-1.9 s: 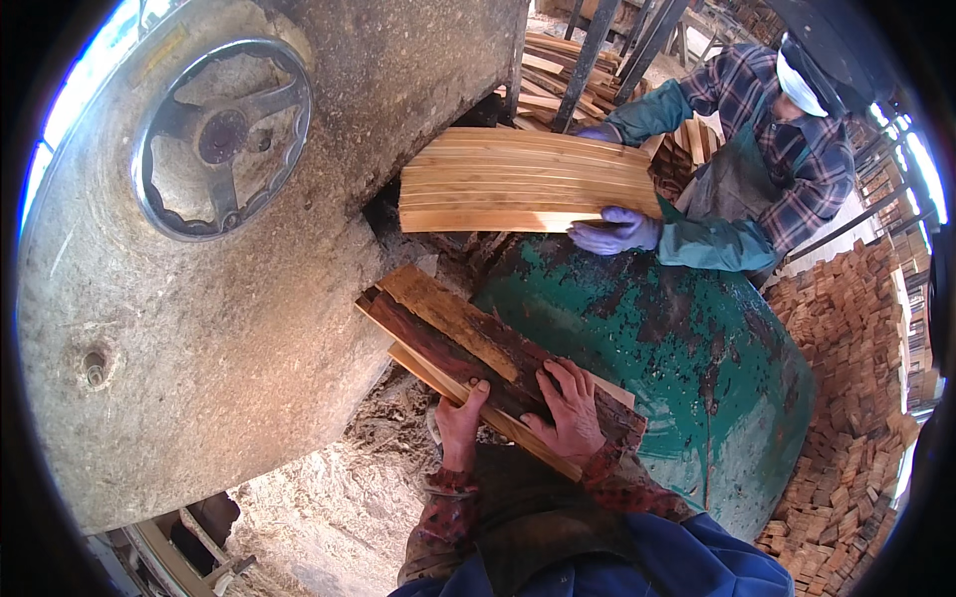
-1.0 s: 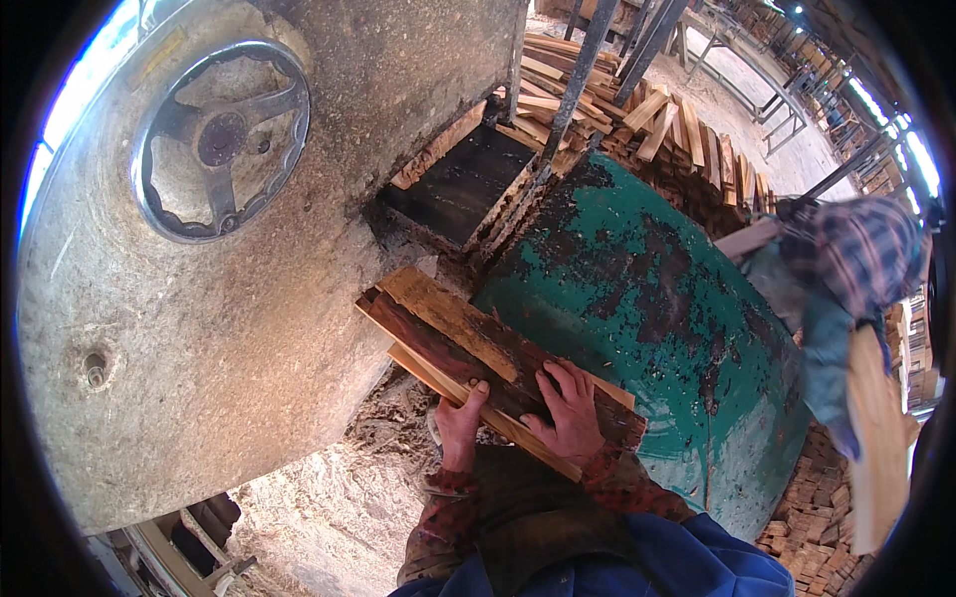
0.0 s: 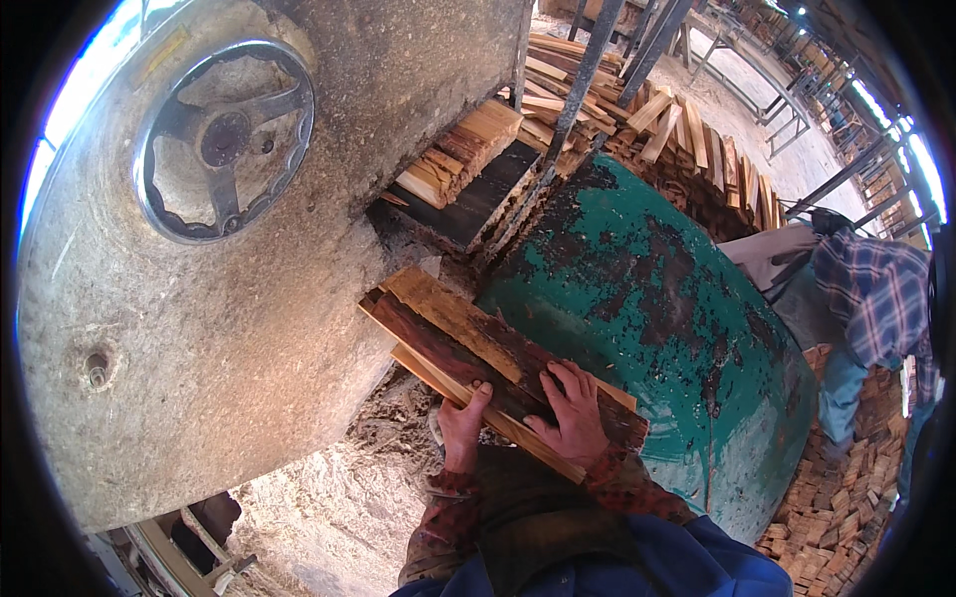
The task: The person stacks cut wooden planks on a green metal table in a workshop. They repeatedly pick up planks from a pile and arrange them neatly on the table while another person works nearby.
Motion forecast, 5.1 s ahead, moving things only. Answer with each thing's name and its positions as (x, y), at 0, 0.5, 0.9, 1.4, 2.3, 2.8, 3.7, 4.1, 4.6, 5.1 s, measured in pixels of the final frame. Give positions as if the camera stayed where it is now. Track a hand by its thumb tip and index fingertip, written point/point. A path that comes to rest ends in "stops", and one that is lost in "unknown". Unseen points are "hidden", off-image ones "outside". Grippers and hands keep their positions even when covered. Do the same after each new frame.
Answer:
thin pale wooden strip: hidden hidden hidden (396, 203) (425, 217) (468, 279) (493, 368) (490, 372) stops
left hand: (487, 385)/(474, 381) (490, 388)/(479, 384) (494, 388)/(485, 385) (498, 390)/(487, 386) (507, 395)/(497, 391) (497, 389)/(486, 384) (491, 384)/(479, 381) (488, 384)/(476, 379) stops
right hand: (533, 419)/(547, 375) (545, 413)/(551, 373) (507, 322)/(511, 283) (436, 268)/(433, 234) (448, 251)/(446, 231) (558, 351)/(553, 340) (582, 452)/(575, 431) (576, 457)/(567, 429) (577, 459)/(568, 435) (561, 461)/(560, 433)

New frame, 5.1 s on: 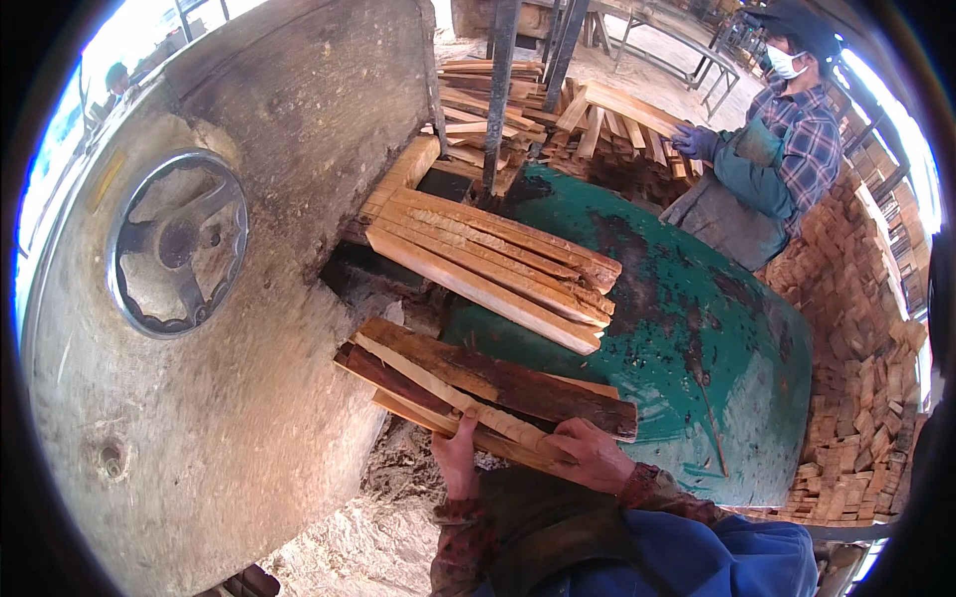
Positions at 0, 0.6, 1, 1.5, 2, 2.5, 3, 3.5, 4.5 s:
bundle of bark-edged wooden planks: (482, 394) (483, 393) (481, 393) (483, 392) (475, 391) (468, 395) (464, 394) (462, 398) (471, 401)
dark reddish bark slab: hidden hidden (383, 253) (383, 253) (383, 253) (383, 253) (383, 253) (380, 286) (438, 374)
right hand: (557, 466)/(548, 440) (541, 471)/(533, 445) (523, 477)/(517, 453) (521, 466)/(514, 447) (518, 464)/(511, 443) (482, 397)/(475, 370) (488, 310)/(511, 277) (489, 325)/(493, 291) (570, 423)/(571, 391)

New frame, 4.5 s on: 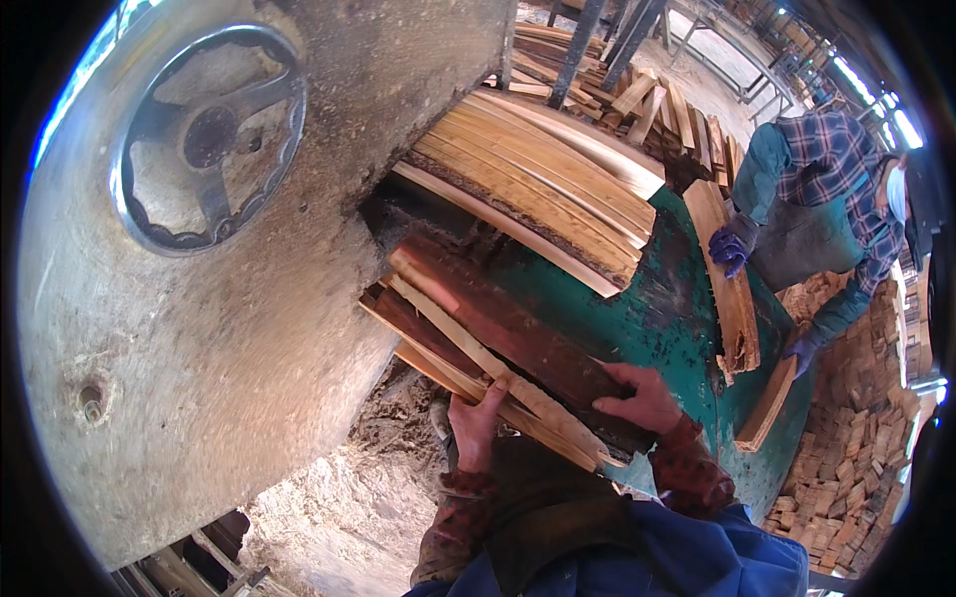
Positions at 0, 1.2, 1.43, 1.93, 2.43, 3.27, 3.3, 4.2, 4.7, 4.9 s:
bundle of bark-edged wooden planks: (497, 366) (521, 370) (519, 369) (510, 366) (497, 357) (498, 358) (496, 358) (496, 356) (498, 364) (500, 363)
dark reddish bark slab: (520, 337) (575, 376) (572, 373) (546, 355) (496, 342) (478, 348) (475, 348) (468, 353) (495, 360) (500, 366)
pointed orange-brown wooden slab: hidden hidden hidden hidden (438, 187) (438, 187) (438, 187) (451, 233) (498, 314) (503, 331)
left hand: (503, 380)/(486, 374) (474, 388)/(469, 380) (473, 387)/(468, 380) (477, 388)/(473, 387) (493, 389)/(480, 383) (499, 384)/(486, 379) (499, 384)/(486, 378) (501, 383)/(486, 375) (494, 384)/(481, 378) (493, 384)/(478, 378)
right hand: (597, 405)/(601, 372) (557, 433)/(565, 383) (559, 433)/(566, 384) (564, 432)/(571, 387) (568, 425)/(572, 382) (501, 263)/(503, 218) (500, 256)/(501, 212) (518, 270)/(520, 245) (612, 374)/(607, 344) (604, 388)/(600, 354)

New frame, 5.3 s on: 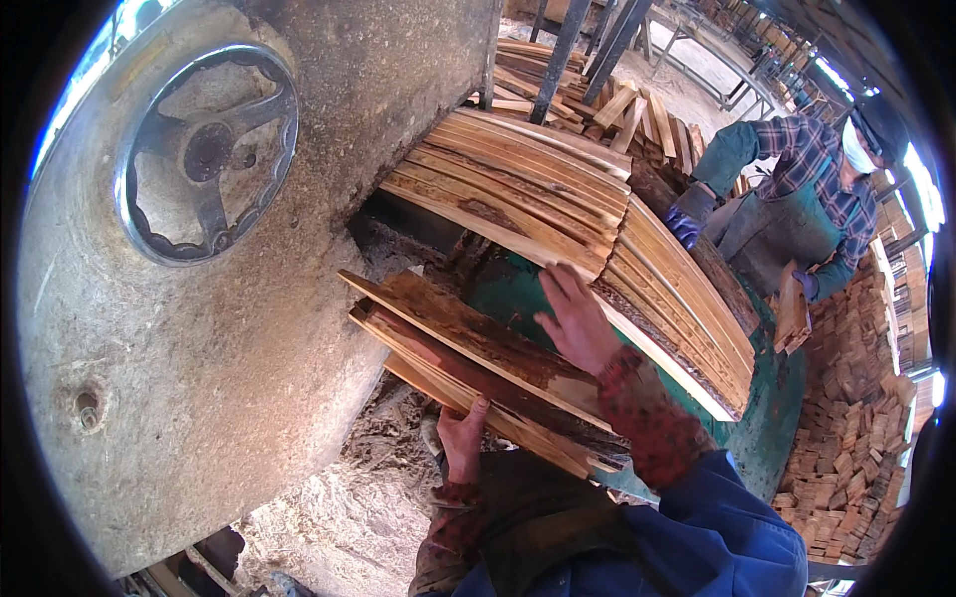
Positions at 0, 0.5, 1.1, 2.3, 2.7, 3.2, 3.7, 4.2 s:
bundle of bark-edged wooden planks: (485, 376) (487, 381) (487, 380) (492, 374) (496, 372) (500, 392) (485, 424) (481, 440)
dark reddish bark slab: (484, 381) (487, 384) (485, 384) (486, 391) (487, 391) (477, 407) (458, 421) hidden
pointed orange-brown wooden slab: (481, 348) (489, 350) (490, 351) (503, 352) (519, 359) (536, 382) (521, 437) (520, 464)
narrow tan wooden plank: (481, 225) (481, 225) (513, 223) (503, 308) (531, 312) (562, 358) hidden hidden
left hand: (484, 398)/(468, 393) (483, 400)/(467, 392) (482, 401)/(465, 394) (475, 400)/(468, 399) (467, 397)/(461, 396) (459, 408)/(452, 393) (433, 430)/(453, 415) (434, 431)/(460, 427)
right hand: (539, 320)/(545, 274) (559, 293)/(565, 248) (583, 269)/(590, 245) (567, 369)/(572, 341) (563, 365)/(565, 335) (543, 404)/(551, 371) (514, 473)/(538, 433) (490, 506)/(521, 462)

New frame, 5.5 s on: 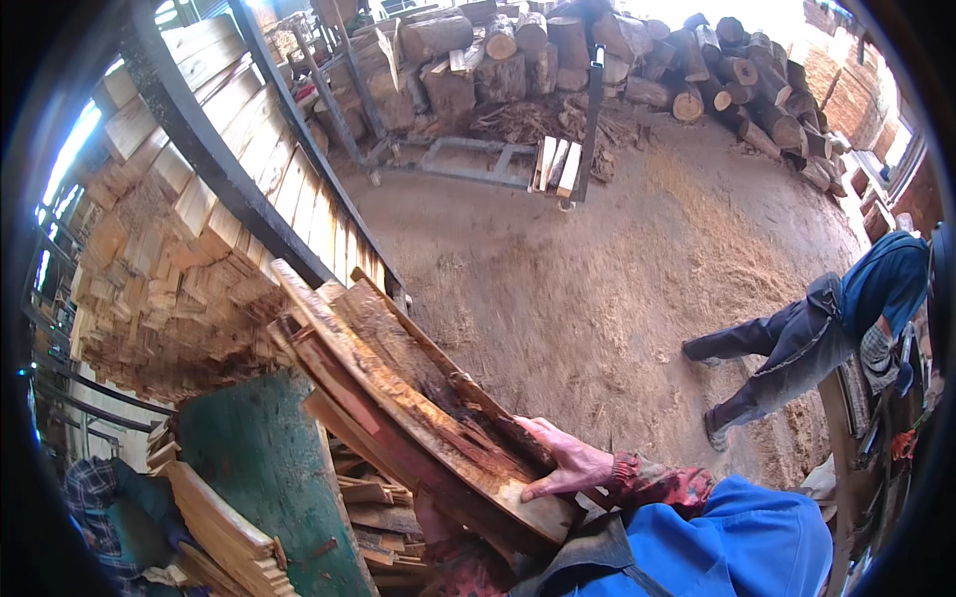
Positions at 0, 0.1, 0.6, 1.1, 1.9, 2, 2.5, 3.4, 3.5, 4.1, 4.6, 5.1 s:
bundle of bark-edged wooden planks: (426, 413) (423, 397) (459, 249) (452, 164) (464, 107) (471, 97) (505, 109) (515, 147) (516, 152) stops
pointed orange-brown wooden slab: (411, 403) (416, 381) (459, 236) (449, 156) (466, 102) (471, 94) (506, 109) (521, 148) stops
left hand: (419, 486)/(428, 459) (421, 464)/(431, 442) (447, 317)/(461, 308) (436, 219)/(450, 218) (443, 140)/(459, 146) (447, 127)/(462, 134) (482, 135)/(492, 145) (501, 163)/(502, 173) (501, 169)/(496, 175) (484, 183)/(471, 187) (477, 179)/(467, 182) (474, 167)/(465, 170)
right hand: (527, 500)/(512, 418) (521, 483)/(513, 404) (528, 327)/(528, 272) (502, 206)/(501, 183) (482, 130)/(495, 125) (486, 121)/(497, 118) (511, 130)/(520, 139) (515, 170)/(530, 174) (513, 182)/(530, 178) (513, 190)/(526, 183) (508, 193)/(517, 197) (513, 173)/(521, 182)

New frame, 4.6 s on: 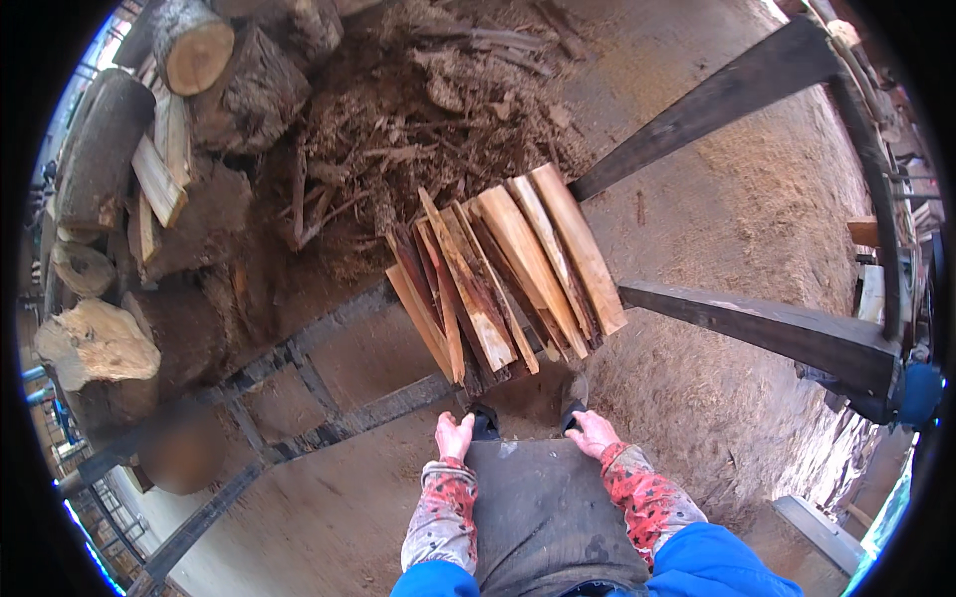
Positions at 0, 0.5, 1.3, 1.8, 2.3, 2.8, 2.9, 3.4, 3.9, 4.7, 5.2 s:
left hand: (471, 415)/(447, 413) (485, 453)/(461, 448) (532, 418)/(516, 423) (658, 436)/(649, 433) (694, 415)/(690, 406) (758, 452)/(756, 448) (751, 451)/(749, 448) (747, 490)/(746, 484) (783, 507)/(783, 505) outside outside
right hand: (567, 434)/(574, 413) (583, 444)/(589, 422) (611, 513)/(608, 510) (648, 539)/(639, 536) (671, 536)/(659, 533) (679, 576)/(670, 575) (686, 593)/(676, 595) outside outside outside outside

